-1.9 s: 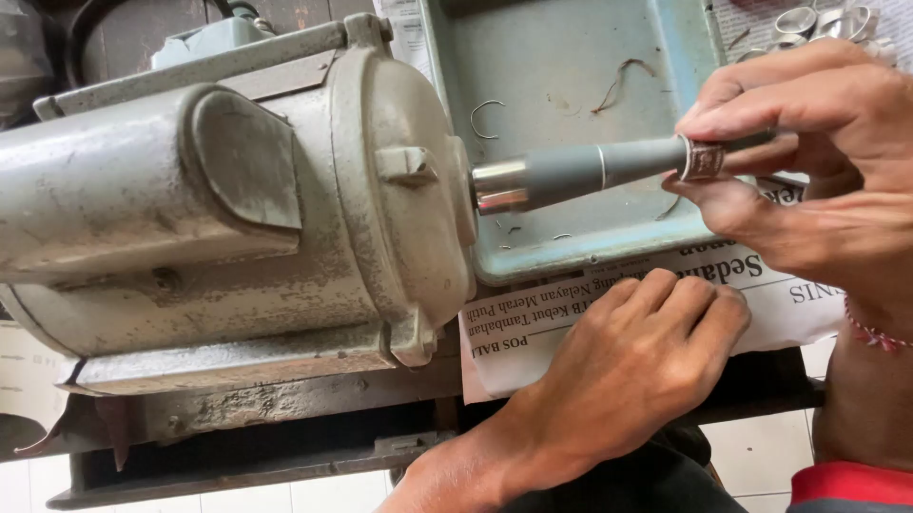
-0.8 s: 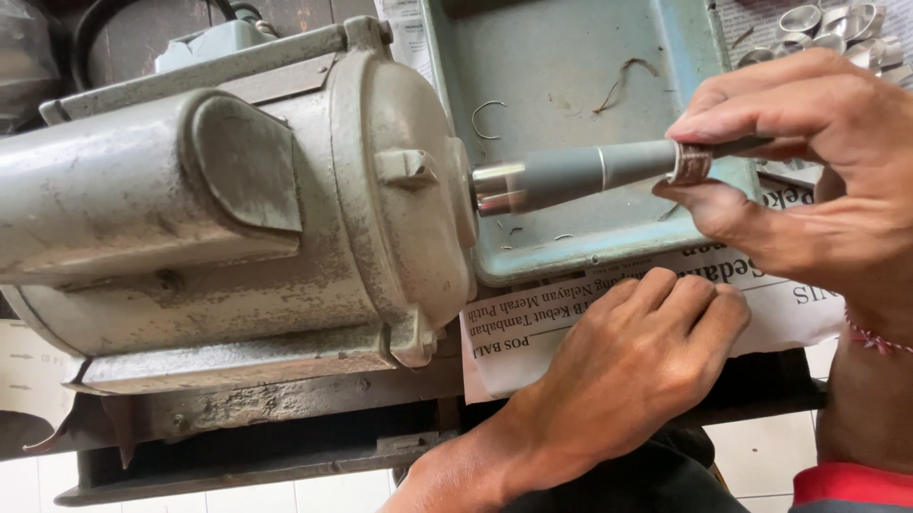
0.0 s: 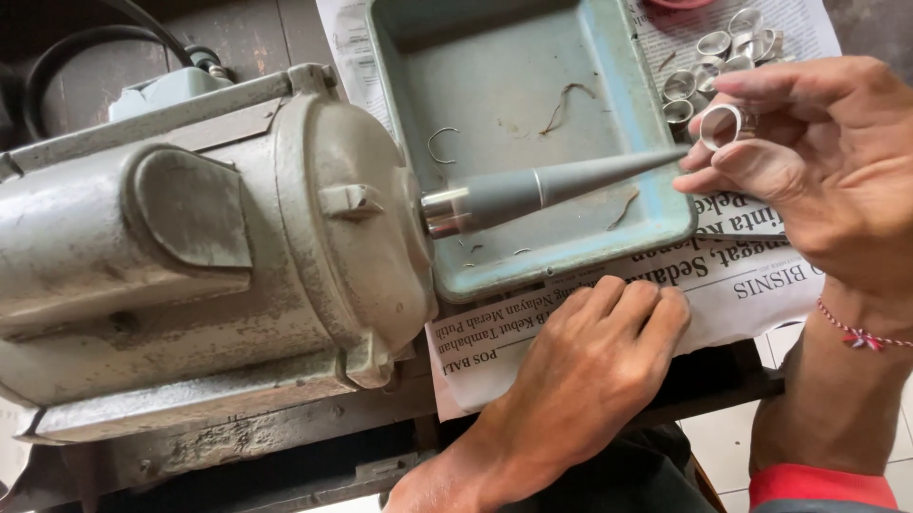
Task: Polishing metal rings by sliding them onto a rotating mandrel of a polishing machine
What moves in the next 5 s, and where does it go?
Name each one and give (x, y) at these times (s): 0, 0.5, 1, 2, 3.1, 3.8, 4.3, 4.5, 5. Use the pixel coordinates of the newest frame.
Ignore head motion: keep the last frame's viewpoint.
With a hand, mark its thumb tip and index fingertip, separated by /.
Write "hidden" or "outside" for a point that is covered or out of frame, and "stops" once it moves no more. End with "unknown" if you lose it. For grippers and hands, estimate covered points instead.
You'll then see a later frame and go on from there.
wide silver ring: (726, 127) (726, 150) (735, 138) (694, 143) (629, 174) (619, 177) (614, 173) stops
left hand: (644, 304)/(661, 321) (646, 303)/(664, 314) (649, 309)/(666, 308) (657, 232)/(651, 193) (624, 216)/(631, 153) (623, 204)/(611, 138) (624, 203)/(642, 173) (624, 206)/(658, 235) (617, 206)/(651, 223)
right hand: (719, 144)/(729, 87) (700, 176)/(748, 125) (726, 167)/(728, 99) (675, 179)/(712, 119) (626, 186)/(614, 159) (620, 204)/(606, 143) (627, 203)/(601, 134) (622, 206)/(597, 142) (612, 215)/(567, 150)

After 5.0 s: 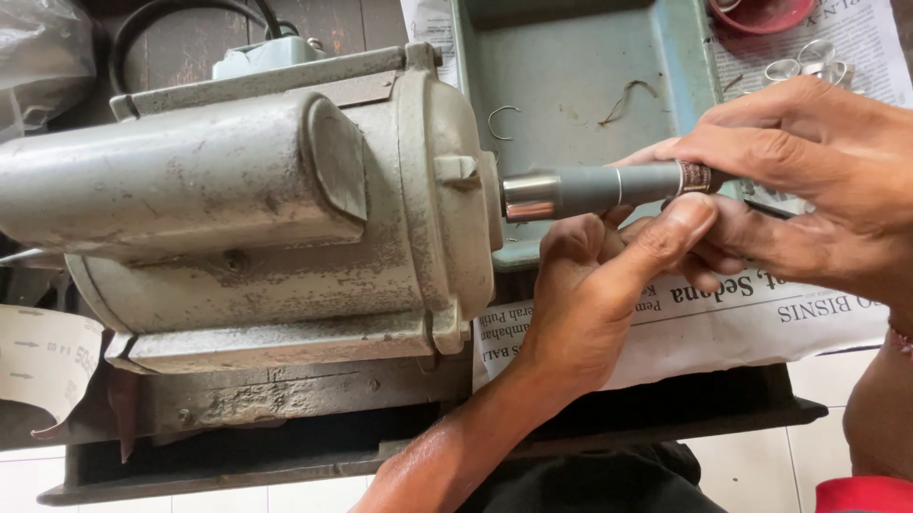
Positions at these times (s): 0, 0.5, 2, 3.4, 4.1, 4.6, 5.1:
wide silver ring: (693, 178) (692, 179) (697, 180) (746, 164) outside (823, 257) (771, 244)
left hand: (704, 206)/(728, 228) (704, 206)/(719, 222) (704, 217)/(711, 186) (711, 219)/(708, 156) (715, 244)/(727, 221) (805, 305)/(795, 216) (772, 283)/(763, 215)
right hand: (692, 217)/(653, 150) (697, 204)/(661, 141) (698, 207)/(662, 151) (729, 179)/(721, 142) outside/(827, 244) (873, 247)/(764, 285) (863, 242)/(716, 213)

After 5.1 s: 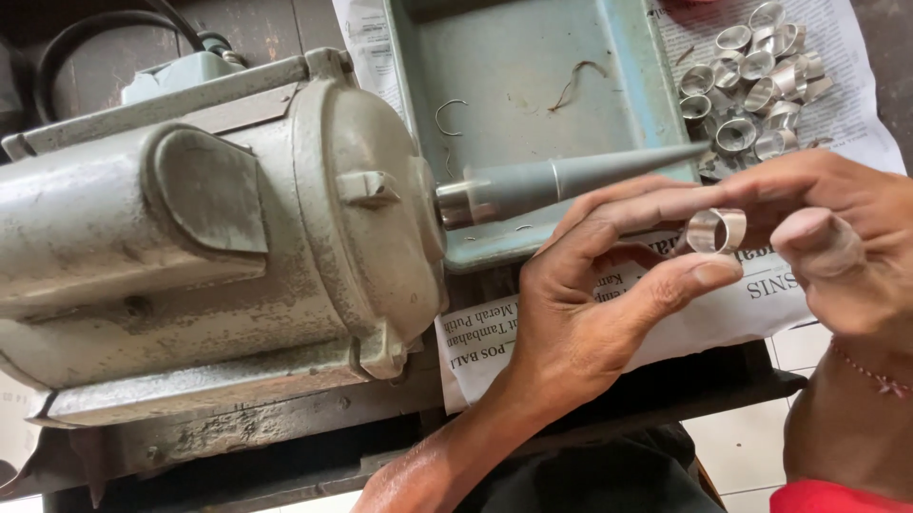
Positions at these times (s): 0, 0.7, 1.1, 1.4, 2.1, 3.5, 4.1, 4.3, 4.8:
wide silver ring: (716, 231) (728, 203) (747, 156) (735, 145) (686, 159) (666, 167) (660, 166) stops
left hand: (719, 272)/(706, 201) (705, 247)/(681, 187) (649, 212)/(658, 184) (641, 207)/(656, 184) (635, 208)/(643, 191) (626, 203)/(634, 133) (624, 201)/(629, 134) (625, 202)/(634, 138) (630, 205)/(648, 174)
right hand: (801, 226)/(665, 198) (745, 210)/(750, 172) (738, 187)/(758, 133) (708, 177)/(718, 124) (665, 181)/(691, 127) (647, 167)/(657, 156) (656, 176)/(653, 142) (654, 177)/(646, 149) (643, 167)/(630, 150)

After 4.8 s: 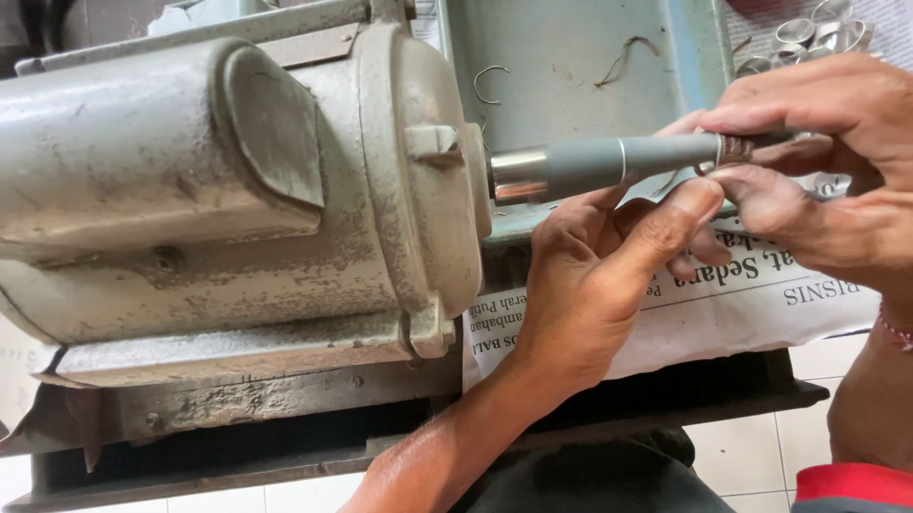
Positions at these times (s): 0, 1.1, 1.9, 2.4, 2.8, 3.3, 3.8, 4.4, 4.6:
wide silver ring: (732, 151) (726, 147) (717, 159) (721, 150) (725, 145) (842, 140) (758, 224) (747, 213) (742, 213)
left hand: (707, 194)/(721, 164) (693, 188)/(720, 179) (691, 194)/(714, 183) (692, 196)/(719, 194) (697, 195)/(724, 184) (711, 218)/(726, 174) (766, 253)/(756, 200) (741, 233)/(734, 192) (733, 227)/(735, 193)
right hand: (709, 157)/(694, 139) (713, 164)/(711, 118) (699, 178)/(690, 141) (704, 169)/(694, 128) (713, 164)/(713, 113) (881, 142)/(851, 88) (784, 220)/(779, 193) (759, 241)/(775, 184) (748, 251)/(789, 184)

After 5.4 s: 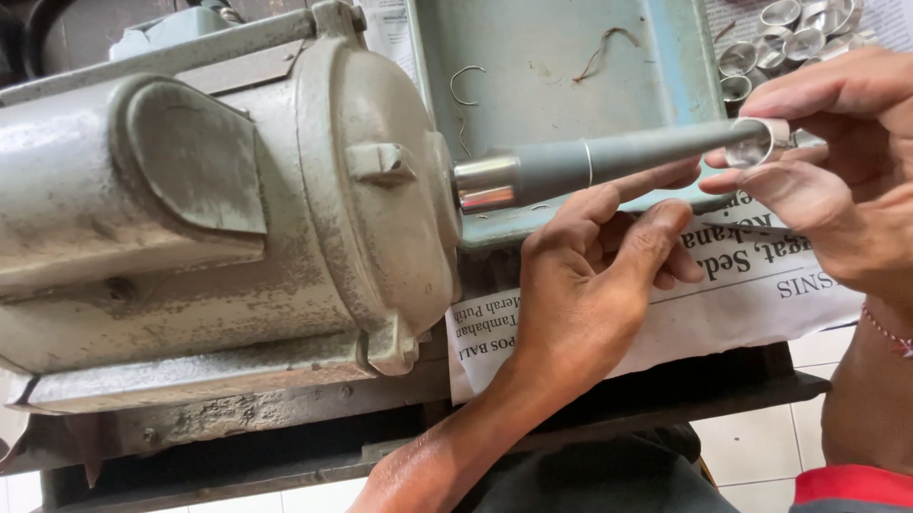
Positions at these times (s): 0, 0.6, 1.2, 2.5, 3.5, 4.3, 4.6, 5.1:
wide silver ring: (756, 143) (720, 146) (698, 148) (696, 149) (702, 150) (701, 145) (706, 140) (705, 138)
left hand: (679, 205)/(691, 168) (676, 206)/(693, 165) (671, 207)/(682, 172) (660, 209)/(671, 172) (659, 213)/(676, 162) (657, 225)/(674, 162) (658, 235)/(682, 154) (661, 241)/(687, 153)
right hand: (740, 154)/(765, 114) (707, 171)/(719, 119) (692, 168)/(720, 106) (686, 173)/(683, 131) (692, 175)/(707, 122) (687, 173)/(729, 108) (683, 170)/(728, 113) (687, 159)/(734, 111)

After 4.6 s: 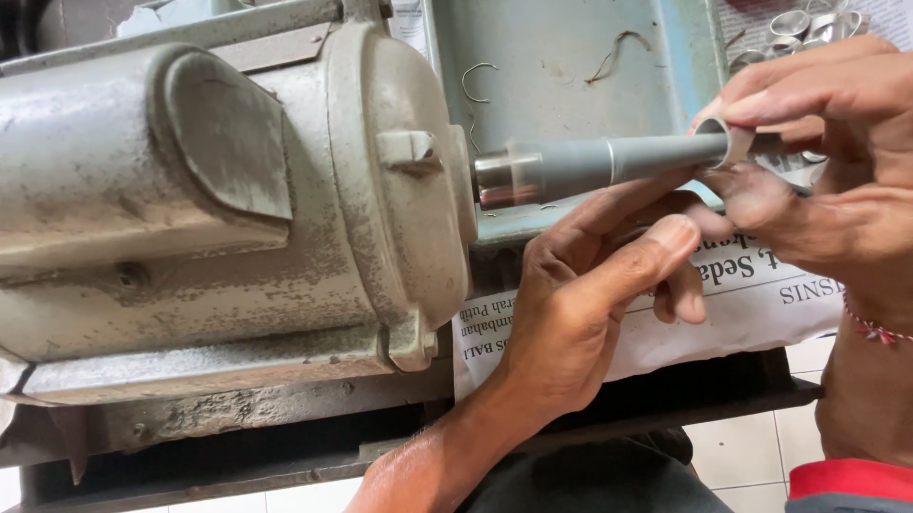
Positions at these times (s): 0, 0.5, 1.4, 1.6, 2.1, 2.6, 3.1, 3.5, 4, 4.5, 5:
wide silver ring: (725, 144) (724, 142) (722, 141) (722, 143) (715, 150) (704, 152) (694, 154) (689, 152) (687, 151) (690, 154) (697, 154)
left hand: (679, 237)/(701, 157) (682, 242)/(707, 157) (691, 248)/(704, 160) (684, 241)/(709, 161) (680, 241)/(698, 162) (680, 238)/(693, 171) (675, 238)/(690, 163) (673, 239)/(686, 162) (674, 241)/(688, 169) (676, 242)/(689, 167) (672, 242)/(683, 171)
right hand: (698, 174)/(745, 119) (702, 163)/(752, 116) (696, 140)/(751, 123) (704, 146)/(751, 121) (718, 188)/(749, 117) (697, 179)/(717, 116) (691, 176)/(704, 114) (682, 173)/(695, 120) (666, 173)/(673, 201) (681, 180)/(708, 114) (694, 188)/(716, 120)

